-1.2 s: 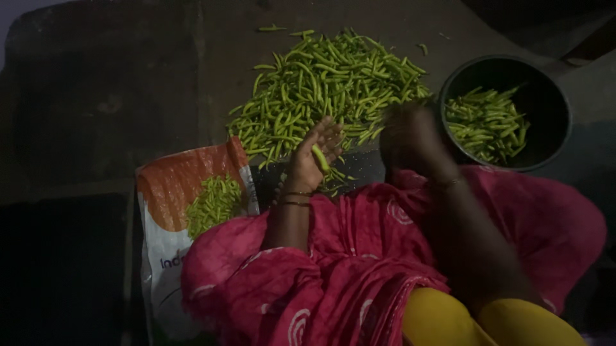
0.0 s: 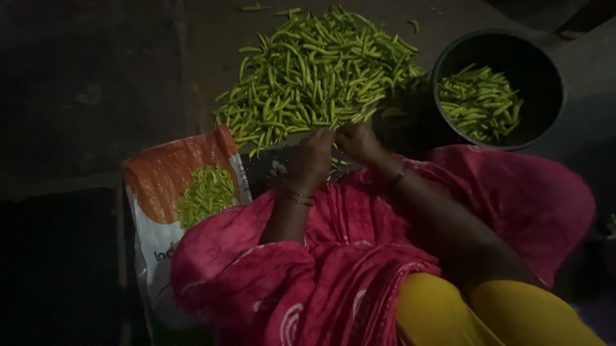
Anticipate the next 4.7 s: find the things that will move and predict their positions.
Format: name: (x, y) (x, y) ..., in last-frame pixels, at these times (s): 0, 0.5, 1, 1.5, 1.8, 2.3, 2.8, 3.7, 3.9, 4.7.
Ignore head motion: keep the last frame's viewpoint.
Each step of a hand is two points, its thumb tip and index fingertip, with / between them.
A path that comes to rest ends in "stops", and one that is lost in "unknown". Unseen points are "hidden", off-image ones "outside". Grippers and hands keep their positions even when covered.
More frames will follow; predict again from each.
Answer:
small bunch of green chilies: hidden hidden hidden hidden hidden (319, 97) (339, 100) (322, 126) (325, 132) (330, 130)
left hand: (329, 142)/(331, 135) (307, 144)/(309, 135) (316, 159)/(317, 145) (322, 173)/(319, 167) (323, 174)/(321, 169) (328, 128)/(319, 115) (332, 122)/(332, 120) (323, 119)/(325, 114) (330, 121)/(334, 120) (337, 128)/(340, 131)
right hand: (337, 135)/(340, 135) (417, 91)/(433, 78) (366, 129)/(361, 119) (357, 138)/(360, 132) (361, 121)/(365, 116) (329, 104)/(326, 100) (354, 109)/(350, 108) (342, 121)/(343, 116) (353, 106)/(348, 114) (348, 115)/(344, 116)

